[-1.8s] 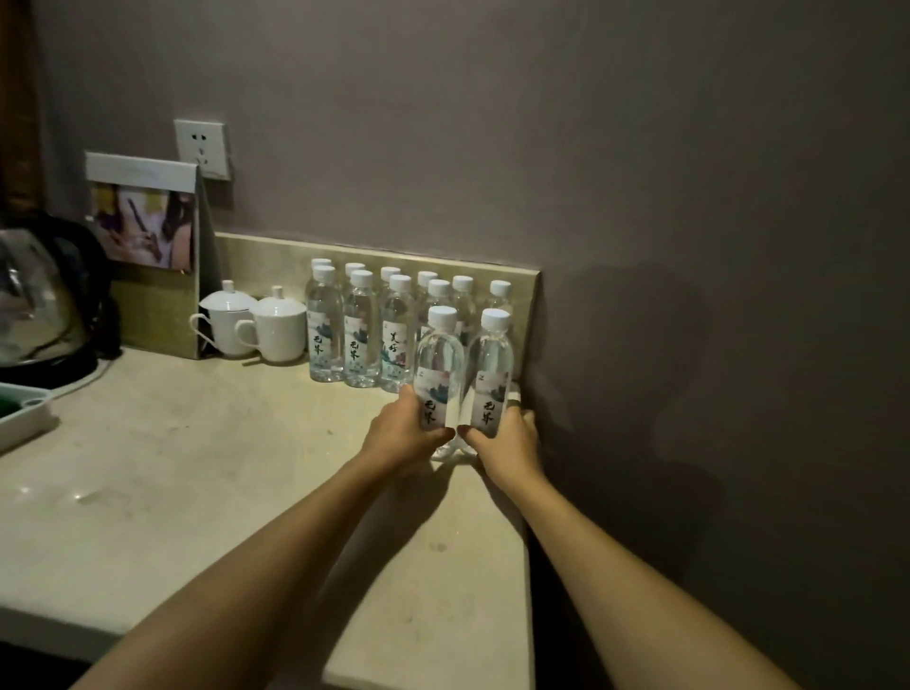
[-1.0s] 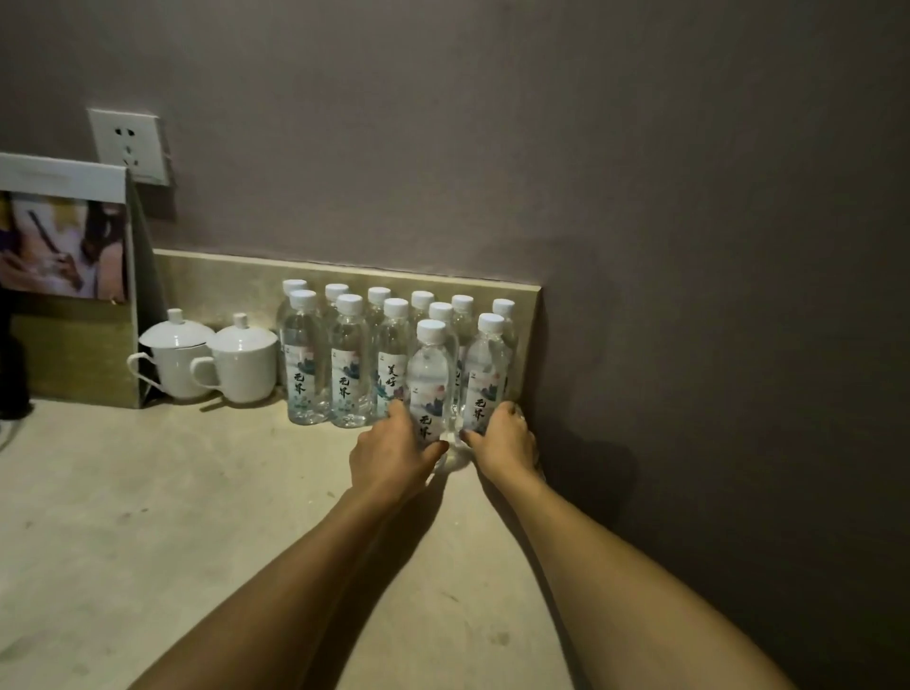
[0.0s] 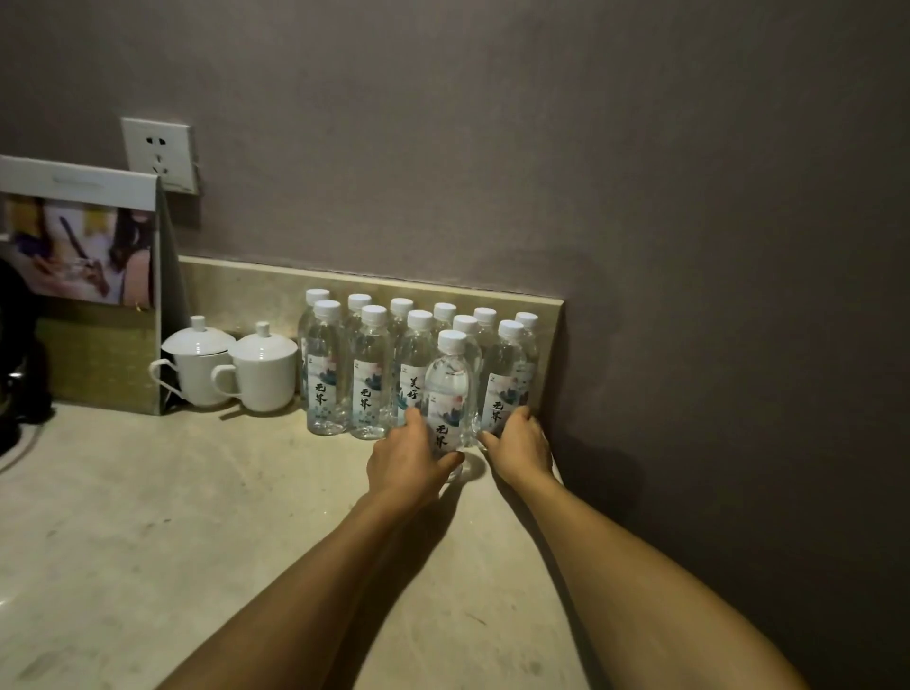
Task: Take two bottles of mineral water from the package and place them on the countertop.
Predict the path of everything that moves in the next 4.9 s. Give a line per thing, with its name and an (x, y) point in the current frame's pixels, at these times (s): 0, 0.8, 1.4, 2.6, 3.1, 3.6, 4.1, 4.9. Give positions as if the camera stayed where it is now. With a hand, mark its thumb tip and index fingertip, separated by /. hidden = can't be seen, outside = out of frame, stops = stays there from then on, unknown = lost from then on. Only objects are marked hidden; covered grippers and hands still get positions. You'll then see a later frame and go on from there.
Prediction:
clear water bottle with white cap: (448, 398) (423, 404) (313, 389) (302, 382) stops
left hand: (463, 447)/(426, 426) (441, 452)/(412, 428) (338, 438)/(312, 409) (323, 435)/(305, 400) (323, 432)/(305, 398) (322, 433)/(304, 399) (322, 433)/(304, 400) (350, 436)/(327, 445)
right hand: (482, 431)/(515, 414) (471, 436)/(518, 420) (478, 451)/(527, 428) (482, 444)/(521, 431) (482, 443)/(521, 429) (481, 446)/(520, 429) (482, 447)/(522, 428) (493, 453)/(530, 435)

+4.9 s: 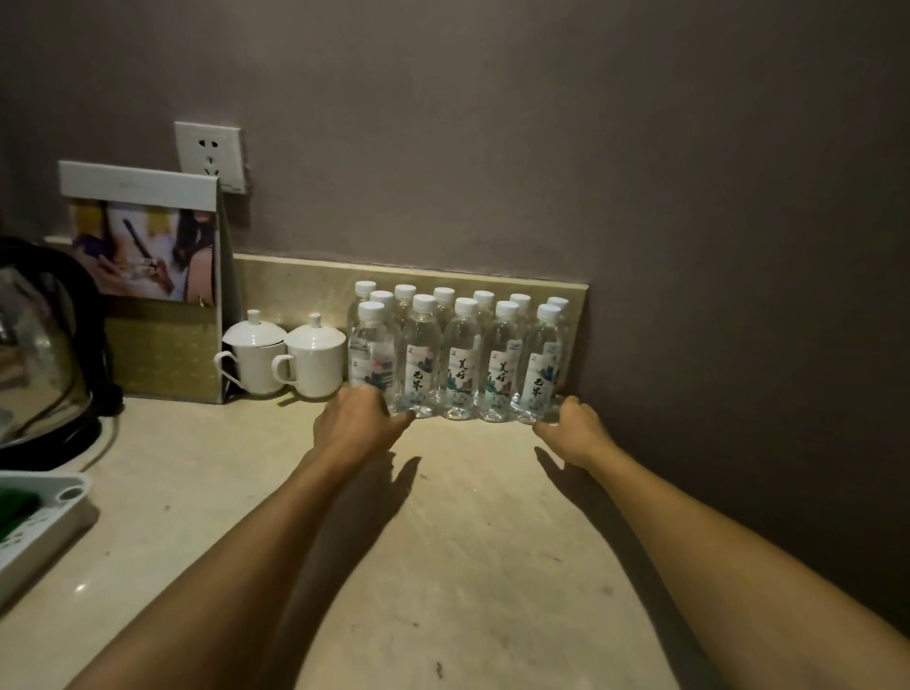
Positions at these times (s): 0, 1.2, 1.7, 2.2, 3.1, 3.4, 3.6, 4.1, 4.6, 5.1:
left hand: (414, 411)/(393, 420) outside outside (885, 570)/(870, 576) outside outside outside outside outside outside
right hand: (534, 422)/(563, 406) outside outside outside outside outside outside outside outside outside

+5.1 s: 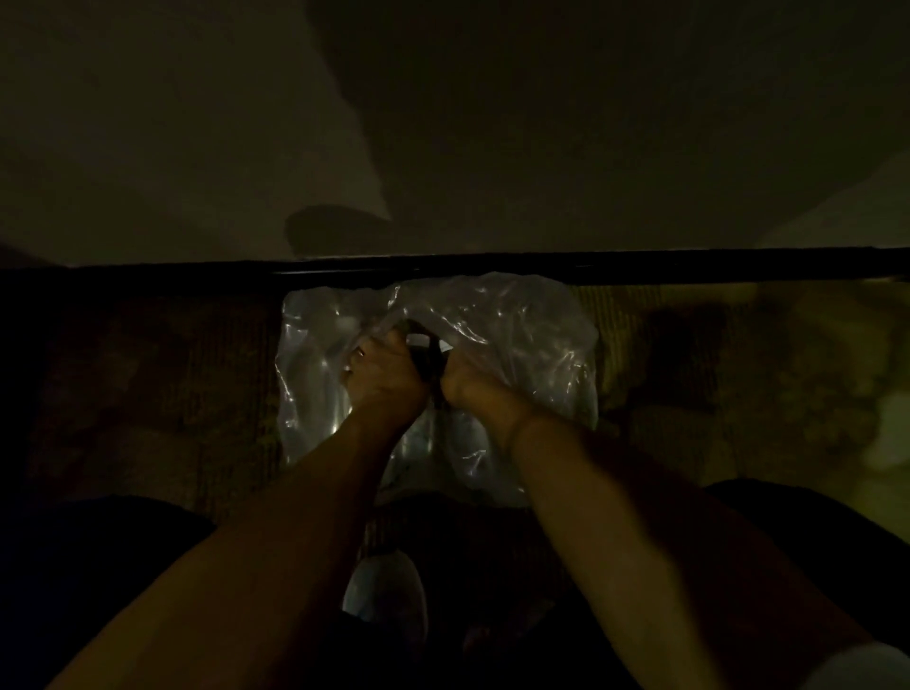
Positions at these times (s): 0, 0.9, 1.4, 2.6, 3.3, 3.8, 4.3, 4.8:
clear water bottle with white cap: (417, 398) (471, 357) (501, 274) hidden hidden hidden hidden hidden
clear water bottle with white cap: (462, 373) (513, 382) (584, 341) hidden hidden hidden hidden hidden
clear plastic bottle package: (437, 388) (464, 412) (490, 466) (464, 346) (464, 346) (464, 346) (464, 346) hidden
left hand: (422, 376)/(389, 332) (498, 375)/(486, 256) (542, 266)/(504, 163) unknown
right hand: (450, 376)/(453, 365) (498, 350)/(514, 323) (557, 287)/(572, 255) unknown

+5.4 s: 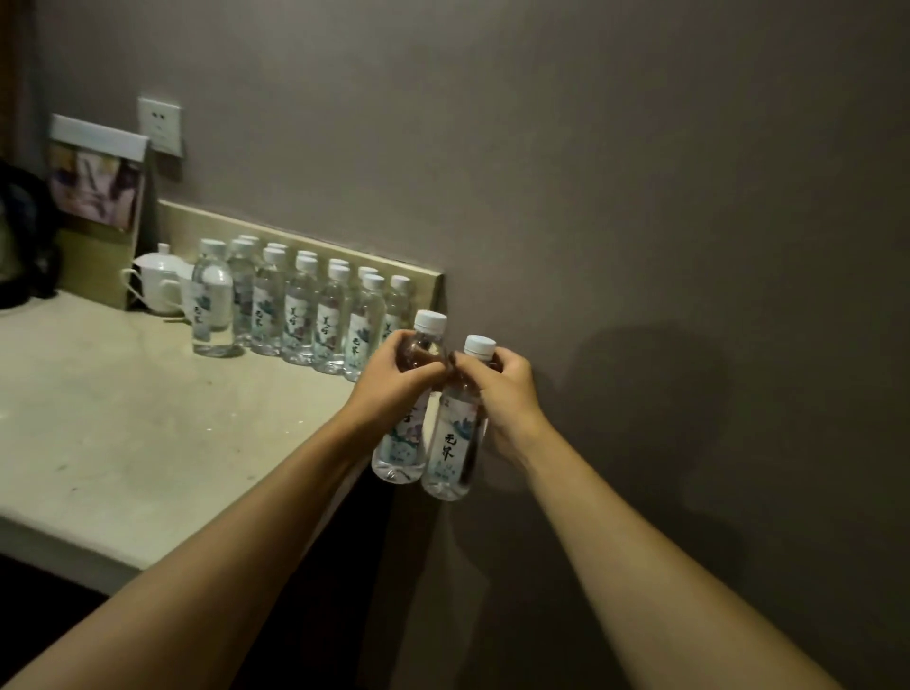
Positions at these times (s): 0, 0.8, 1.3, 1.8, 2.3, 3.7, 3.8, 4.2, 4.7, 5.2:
clear water bottle with white cap: (412, 400) (267, 337) (243, 325) (249, 325) (248, 321) (257, 310) stops
clear water bottle with white cap: (459, 420) (308, 342) (256, 319) (259, 320) (273, 321) (274, 312) (276, 313) (272, 312) stops
left hand: (448, 369)/(439, 344) (297, 320)/(287, 292) (261, 314)/(259, 284) (253, 339)/(254, 285) (244, 351)/(231, 343) (250, 338)/(245, 346) (250, 339)/(246, 346) (247, 340)/(246, 350) stops
right hand: (452, 356)/(457, 355) (301, 292)/(310, 293) (271, 285)/(280, 284) (259, 330)/(320, 322) (266, 351)/(300, 351) (267, 346)/(307, 345) stops

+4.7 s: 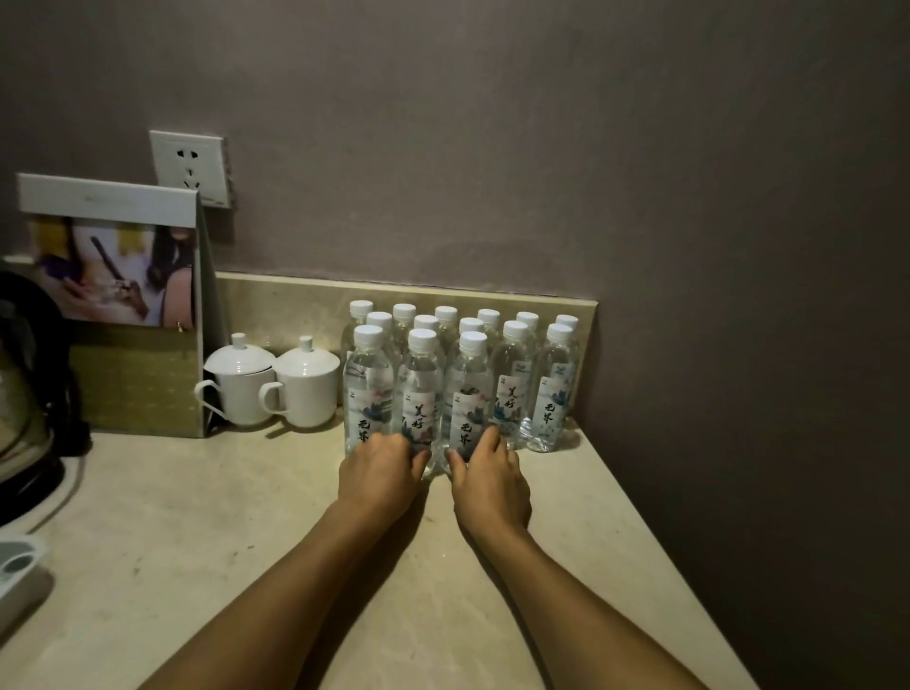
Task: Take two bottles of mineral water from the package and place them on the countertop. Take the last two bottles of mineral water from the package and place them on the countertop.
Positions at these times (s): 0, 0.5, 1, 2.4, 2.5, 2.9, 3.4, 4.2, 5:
clear water bottle with white cap: (368, 393) (368, 393) (368, 393) (368, 393) (368, 393) (370, 397) (374, 398) (394, 409) hidden
clear water bottle with white cap: (468, 403) (468, 403) (468, 403) (469, 407) (469, 406) (471, 404) (468, 405) (499, 405) hidden
left hand: (428, 444)/(420, 454) (429, 446)/(422, 452) (428, 448)/(415, 450) (421, 453)/(406, 457) (399, 449)/(382, 461) (375, 446)/(358, 443) (379, 447)/(361, 446) (518, 425)/(497, 450) outside
right hand: (452, 444)/(489, 423) (450, 443)/(488, 425) (453, 446)/(491, 425) (452, 449)/(488, 432) (451, 449)/(491, 433) (453, 448)/(489, 439) (454, 448)/(484, 447) (566, 435)/(589, 424) outside

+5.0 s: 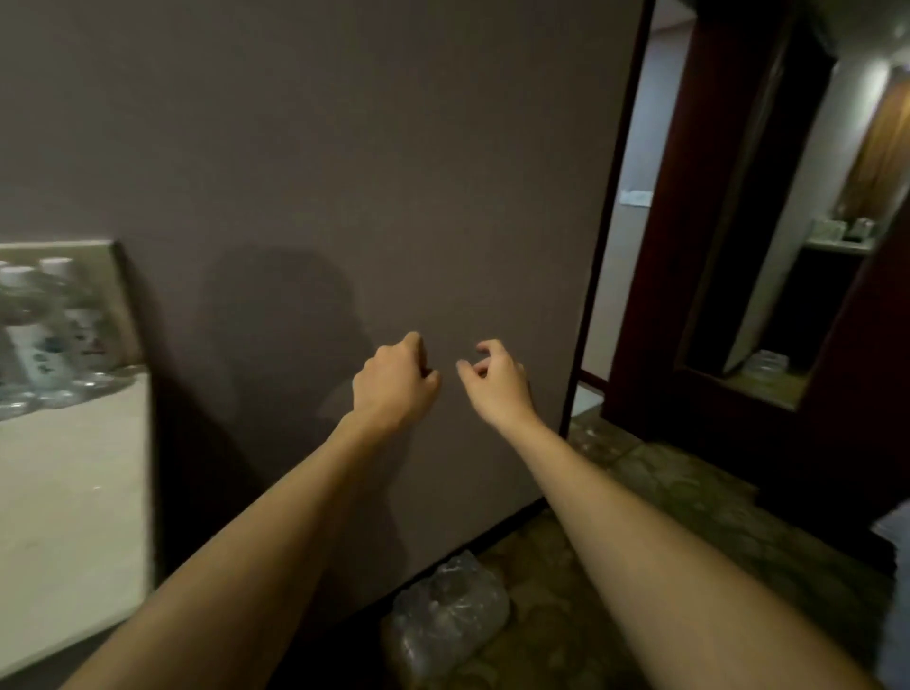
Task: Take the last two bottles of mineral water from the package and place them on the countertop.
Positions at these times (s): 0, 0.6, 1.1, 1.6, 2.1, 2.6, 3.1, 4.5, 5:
clear water bottle with white cap: hidden hidden (442, 618) (442, 618) (442, 618) (442, 618) (442, 618) (449, 609) (458, 599)
left hand: (435, 368)/(421, 361) (478, 411)/(469, 406) (470, 439)/(462, 437) (466, 468)/(462, 471) (451, 538)/(452, 542) (438, 586)/(437, 592) (437, 600)/(418, 614) (436, 600)/(426, 601) unknown
right hand: (460, 356)/(475, 344) (488, 409)/(492, 409) (477, 451)/(477, 452) (470, 477)/(472, 478) (461, 535)/(456, 541) (439, 581)/(434, 589) (430, 600)/(423, 602) (432, 595)/(432, 594) (446, 584)/(446, 586)

